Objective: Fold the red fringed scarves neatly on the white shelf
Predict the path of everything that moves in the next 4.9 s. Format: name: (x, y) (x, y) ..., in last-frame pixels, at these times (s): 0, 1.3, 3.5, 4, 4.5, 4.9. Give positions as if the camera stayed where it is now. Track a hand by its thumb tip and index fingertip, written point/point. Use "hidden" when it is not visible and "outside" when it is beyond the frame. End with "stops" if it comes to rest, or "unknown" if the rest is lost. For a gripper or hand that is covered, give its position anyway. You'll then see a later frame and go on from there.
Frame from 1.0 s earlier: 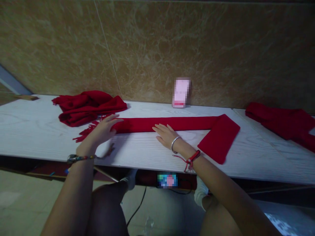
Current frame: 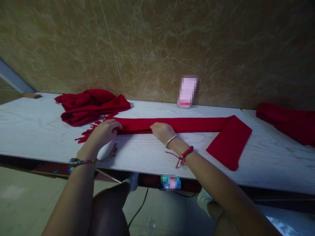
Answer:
red fringed scarf: (175, 125) (170, 125) (176, 125) (178, 125) (180, 124) (202, 127)
left hand: (115, 131)/(123, 131) (145, 127)/(143, 119) (96, 126)/(99, 126) (128, 125)/(130, 120) (124, 112)/(120, 111) (195, 116)/(198, 113)
right hand: (152, 130)/(150, 131) (166, 126)/(164, 120) (162, 127)/(160, 121) (162, 127)/(159, 121) (164, 129)/(163, 122) (219, 133)/(207, 129)

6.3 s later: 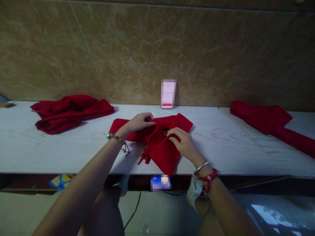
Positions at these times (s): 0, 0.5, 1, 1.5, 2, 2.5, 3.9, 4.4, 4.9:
left hand: (155, 123)/(151, 123) (161, 136)/(161, 135) (162, 126)/(156, 124) (157, 130)/(155, 127) (158, 127)/(153, 127) (157, 128)/(155, 128) (151, 132)/(150, 128) (136, 125)/(140, 122) (152, 144)/(155, 130)
right hand: (170, 137)/(166, 139) (168, 132)/(168, 132) (162, 123)/(163, 121) (177, 134)/(177, 135) (168, 137)/(165, 140) (189, 123)/(186, 124) (177, 151)/(169, 144) (178, 156)/(166, 154) (180, 142)/(175, 134)

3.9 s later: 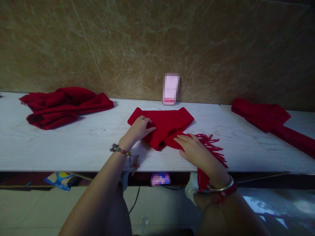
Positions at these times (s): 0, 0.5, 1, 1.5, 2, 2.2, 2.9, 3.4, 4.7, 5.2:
red fringed scarf: (165, 128) (163, 129) (167, 132) (172, 127) stops
left hand: (153, 129)/(152, 125) (138, 121)/(141, 117) (155, 141)/(157, 126) (165, 139)/(169, 131) (163, 133)/(168, 133) (163, 132)/(167, 133) (165, 131)/(166, 132) (165, 131)/(165, 132) (170, 141)/(176, 135) (171, 145)/(178, 137)
right hand: (180, 148)/(171, 140) (182, 153)/(170, 151) (184, 139)/(178, 131) (185, 125)/(181, 119) (187, 144)/(183, 145) (189, 144)/(184, 144) (180, 142)/(180, 141) (188, 141)/(185, 143) (194, 142)/(188, 136) (193, 143)/(187, 138)

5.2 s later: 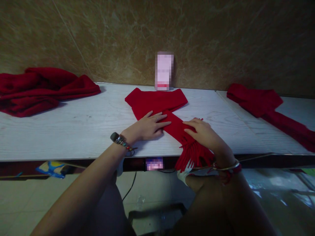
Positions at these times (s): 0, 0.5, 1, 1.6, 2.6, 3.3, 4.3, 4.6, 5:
red fringed scarf: (165, 113) (165, 113) (164, 113) (164, 112) (157, 119) (152, 118) (147, 117) stops
left hand: (162, 131)/(170, 123) (170, 132)/(173, 126) (177, 139)/(181, 127) (176, 141)/(180, 128) (155, 121)/(153, 109) (142, 126)/(147, 115) (150, 116)/(151, 107) stops
right hand: (185, 129)/(179, 124) (189, 126)/(183, 128) (184, 116)/(178, 111) (178, 110)/(173, 103) (183, 102)/(182, 94) (180, 113)/(180, 96) (184, 108)/(177, 99) (184, 112)/(173, 106) (183, 113)/(178, 102)

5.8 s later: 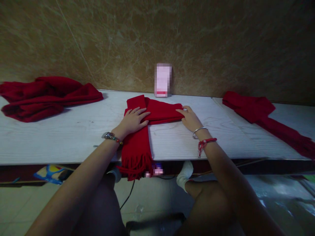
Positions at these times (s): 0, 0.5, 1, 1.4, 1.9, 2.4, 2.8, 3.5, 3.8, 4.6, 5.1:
red fringed scarf: (148, 120) (148, 119) (149, 120) (148, 121) (148, 121) (148, 121) (147, 122) (148, 121) (150, 123) (159, 126) (160, 127)
left hand: (147, 120)/(149, 113) (144, 119)/(145, 111) (143, 120)/(145, 110) (143, 121)/(144, 113) (141, 120)/(146, 113) (125, 123)/(142, 116) (125, 127)/(143, 122) (129, 122)/(144, 117) (150, 123)/(152, 116) (151, 130)/(151, 114) (149, 140)/(162, 137)
right hand: (184, 118)/(175, 109) (184, 116)/(176, 105) (185, 120)/(175, 110) (185, 122)/(172, 114) (180, 119)/(169, 115) (182, 120)/(171, 118) (182, 123)/(173, 124) (182, 121)/(177, 123) (177, 120)/(177, 111) (175, 119)/(171, 110) (172, 125)/(166, 118)

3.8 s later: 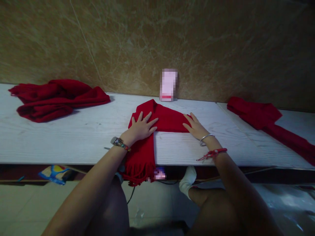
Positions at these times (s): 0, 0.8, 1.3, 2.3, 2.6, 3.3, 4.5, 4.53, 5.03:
red fringed scarf: (155, 126) (164, 130) (165, 131) (162, 130) (162, 129) (163, 130) (163, 128) (164, 128) (189, 126)
left hand: (155, 127)/(157, 119) (157, 134)/(157, 117) (154, 144)/(167, 141) (154, 133)/(156, 122) (158, 120)/(160, 116) (158, 128)/(155, 115) (150, 113)/(150, 109) (150, 112)/(149, 108) (173, 111)/(178, 107)
right hand: (182, 124)/(182, 115) (180, 123)/(176, 114) (177, 129)/(171, 122) (172, 131)/(164, 127) (172, 130)/(166, 129) (174, 127)/(169, 120) (193, 116)/(194, 112) (193, 116)/(195, 112) (221, 108)/(223, 104)

